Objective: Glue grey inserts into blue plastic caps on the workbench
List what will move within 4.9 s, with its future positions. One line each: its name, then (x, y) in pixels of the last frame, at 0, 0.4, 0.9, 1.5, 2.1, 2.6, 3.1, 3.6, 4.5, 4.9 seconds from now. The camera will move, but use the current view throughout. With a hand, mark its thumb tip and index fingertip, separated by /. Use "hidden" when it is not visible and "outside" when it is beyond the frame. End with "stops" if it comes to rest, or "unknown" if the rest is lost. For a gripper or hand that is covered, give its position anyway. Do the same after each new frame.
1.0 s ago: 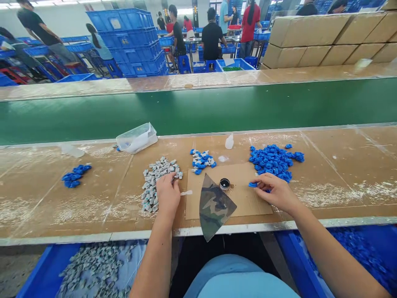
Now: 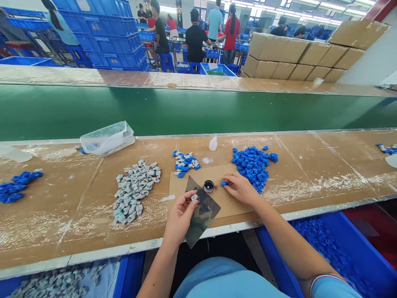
blue plastic cap: (223, 184) (213, 183) (213, 182) (207, 197) (209, 197) (178, 165) hidden hidden hidden hidden
grey insert: (195, 198) (198, 197) (199, 198) (202, 198) (205, 198) (174, 167) hidden hidden hidden hidden
blue plastic cap: hidden hidden hidden hidden hidden (239, 168) (239, 166) (216, 180) (214, 182) (210, 197)
grey insert: hidden hidden hidden hidden hidden hidden hidden (162, 179) (204, 198) (206, 201)
left hand: (199, 200)/(195, 193) (199, 201)/(199, 195) (199, 202)/(199, 196) (204, 202)/(199, 192) (209, 200)/(203, 192) (181, 168)/(177, 164) (153, 185)/(157, 177) (162, 184)/(163, 179) (206, 200)/(202, 193) (210, 202)/(204, 193)
right hand: (225, 185)/(220, 182) (217, 184)/(211, 181) (214, 183)/(210, 179) (210, 197)/(205, 193) (211, 200)/(206, 195) (239, 170)/(239, 168) (238, 166)/(236, 164) (217, 183)/(212, 180) (215, 183)/(212, 180) (212, 199)/(207, 195)

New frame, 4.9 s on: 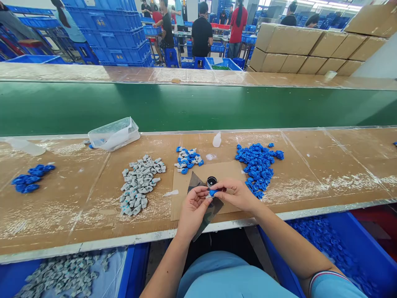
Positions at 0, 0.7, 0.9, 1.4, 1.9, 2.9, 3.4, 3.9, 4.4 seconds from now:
camouflage plastic sheet: (209, 210) (209, 210) (209, 210) (209, 210) (209, 210) (209, 210) (220, 208) (208, 206) (197, 205)
bunch of assembled blue-grey caps: (188, 159) (188, 159) (188, 159) (190, 158) (191, 131) (214, 119) stops
left hand: (212, 198)/(206, 189) (211, 202)/(206, 193) (211, 197)/(206, 190) (196, 164)/(181, 154) (201, 136)/(185, 127) (187, 166)/(177, 161) (196, 187)/(186, 180) (194, 188)/(188, 180) (179, 195)/(174, 186)
right hand: (215, 194)/(210, 191) (214, 202)/(210, 198) (216, 198)/(211, 192) (230, 184)/(225, 179) (230, 187)/(222, 183) (238, 183)/(233, 179) (268, 195)/(263, 192) (243, 188)/(243, 186) (238, 191)/(235, 183)

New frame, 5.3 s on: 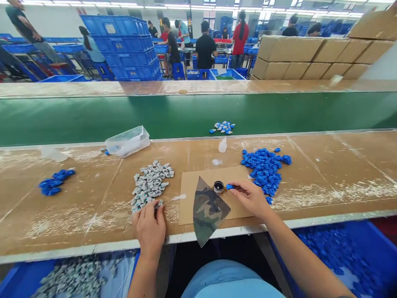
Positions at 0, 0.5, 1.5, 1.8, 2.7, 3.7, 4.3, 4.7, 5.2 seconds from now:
blue plastic cap: (229, 187) (220, 185) (217, 197) (218, 204) (198, 160) (194, 157) stops
grey insert: (159, 204) (189, 201) (213, 200) (214, 207) (195, 161) stops
blue plastic cap: hidden hidden hidden hidden (251, 186) (233, 183) (221, 184) (224, 182) (215, 199)
grey insert: hidden hidden hidden hidden hidden (167, 184) (197, 195) (209, 197) (211, 202)
left hand: (160, 206)/(158, 202) (190, 203)/(189, 197) (215, 204)/(211, 195) (216, 208)/(214, 197) (195, 164)/(194, 160) (167, 184)/(169, 182) (196, 193)/(195, 191) (211, 200)/(207, 197) (213, 203)/(210, 197)
right hand: (232, 190)/(228, 186) (224, 185)/(219, 183) (219, 200)/(215, 196) (220, 206)/(217, 203) (254, 188)/(246, 184) (234, 186)/(231, 181) (224, 185)/(220, 181) (224, 185)/(222, 182) (216, 201)/(212, 197)

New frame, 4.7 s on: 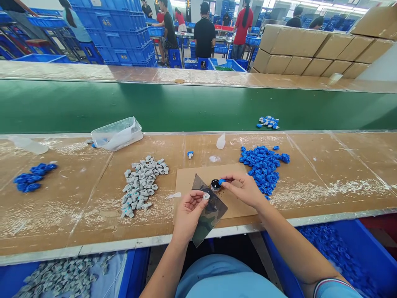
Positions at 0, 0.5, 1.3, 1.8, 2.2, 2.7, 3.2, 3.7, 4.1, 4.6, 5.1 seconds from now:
blue plastic cap: (221, 181) (212, 199) (215, 206) (215, 204) (193, 162) (204, 159) stops
grey insert: (206, 196) (208, 201) (212, 208) (211, 206) (189, 164) (207, 160) stops
blue plastic cap: hidden hidden hidden hidden (251, 172) (247, 173) (240, 185) (221, 184) (221, 182) (217, 193) (214, 204)
grey insert: hidden hidden hidden hidden hidden (154, 188) (166, 189) (180, 191) (199, 197) (209, 199) (211, 206)
left hand: (208, 200)/(203, 195) (210, 203)/(206, 196) (214, 209)/(212, 200) (214, 205)/(210, 198) (195, 165)/(191, 161) (159, 188)/(157, 183) (156, 188)/(159, 183) (183, 192)/(178, 187) (201, 200)/(199, 193) (210, 202)/(207, 193) (211, 207)/(211, 198)
right hand: (222, 184)/(219, 180) (213, 200)/(209, 197) (217, 206)/(215, 207) (221, 206)/(218, 201) (253, 173)/(253, 173) (246, 175)/(244, 173) (239, 185)/(234, 184) (223, 185)/(218, 182) (223, 184)/(218, 182) (220, 194)/(217, 190) (217, 207)/(213, 204)

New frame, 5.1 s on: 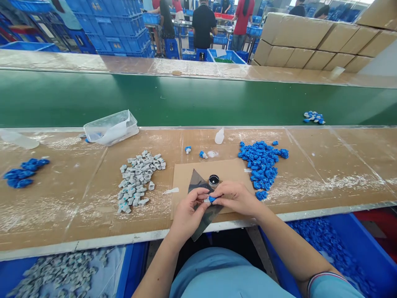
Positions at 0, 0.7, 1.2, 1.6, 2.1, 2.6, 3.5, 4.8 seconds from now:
blue plastic cap: (212, 199) (198, 169) (190, 156) stops
grey insert: (208, 201) (193, 171) (190, 159) stops
blue plastic cap: hidden hidden (248, 165) (250, 164) (226, 180) (217, 179) (210, 196) (187, 161)
grey insert: hidden hidden hidden (146, 203) (192, 197) (202, 199) (206, 199) (182, 161)
left hand: (208, 202)/(208, 193) (199, 172)/(193, 168) (170, 185)/(171, 178) (146, 203)/(149, 201) (195, 199)/(192, 194) (203, 195)/(201, 192) (209, 201)/(203, 192) (186, 169)/(182, 161)
right hand: (214, 202)/(210, 199) (247, 166)/(245, 166) (248, 167)/(249, 165) (248, 167)/(245, 163) (225, 185)/(221, 177) (220, 181)/(215, 178) (212, 198)/(208, 194) (250, 160)/(248, 156)

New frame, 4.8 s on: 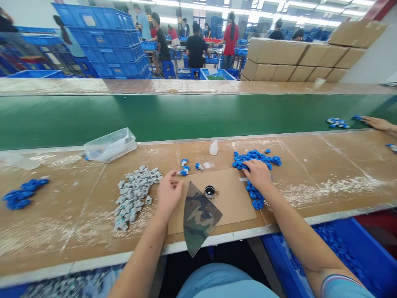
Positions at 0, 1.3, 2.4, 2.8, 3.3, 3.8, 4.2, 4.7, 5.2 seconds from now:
blue plastic cap: (244, 167) (212, 190) (206, 208) (207, 214) (209, 204) (186, 176) (174, 167) stops
grey insert: hidden (190, 207) (203, 211) (204, 216) (206, 206) (182, 178) (172, 165) stops
blue plastic cap: hidden hidden hidden hidden hidden (250, 166) (244, 173) (234, 183) (216, 189)
grey insert: hidden hidden hidden hidden hidden hidden hidden (164, 179) (181, 195)
left hand: (183, 180)/(179, 173) (197, 208)/(190, 204) (207, 213)/(203, 204) (209, 217)/(205, 206) (207, 207)/(200, 200) (186, 179)/(179, 175) (176, 181)/(174, 173) (163, 181)/(166, 181) (183, 197)/(183, 191)
right hand: (245, 168)/(243, 165) (216, 190)/(211, 187) (210, 210)/(206, 206) (213, 216)/(208, 213) (216, 206)/(211, 200) (249, 167)/(248, 165) (243, 173)/(243, 173) (233, 186)/(229, 181) (218, 191)/(213, 188)

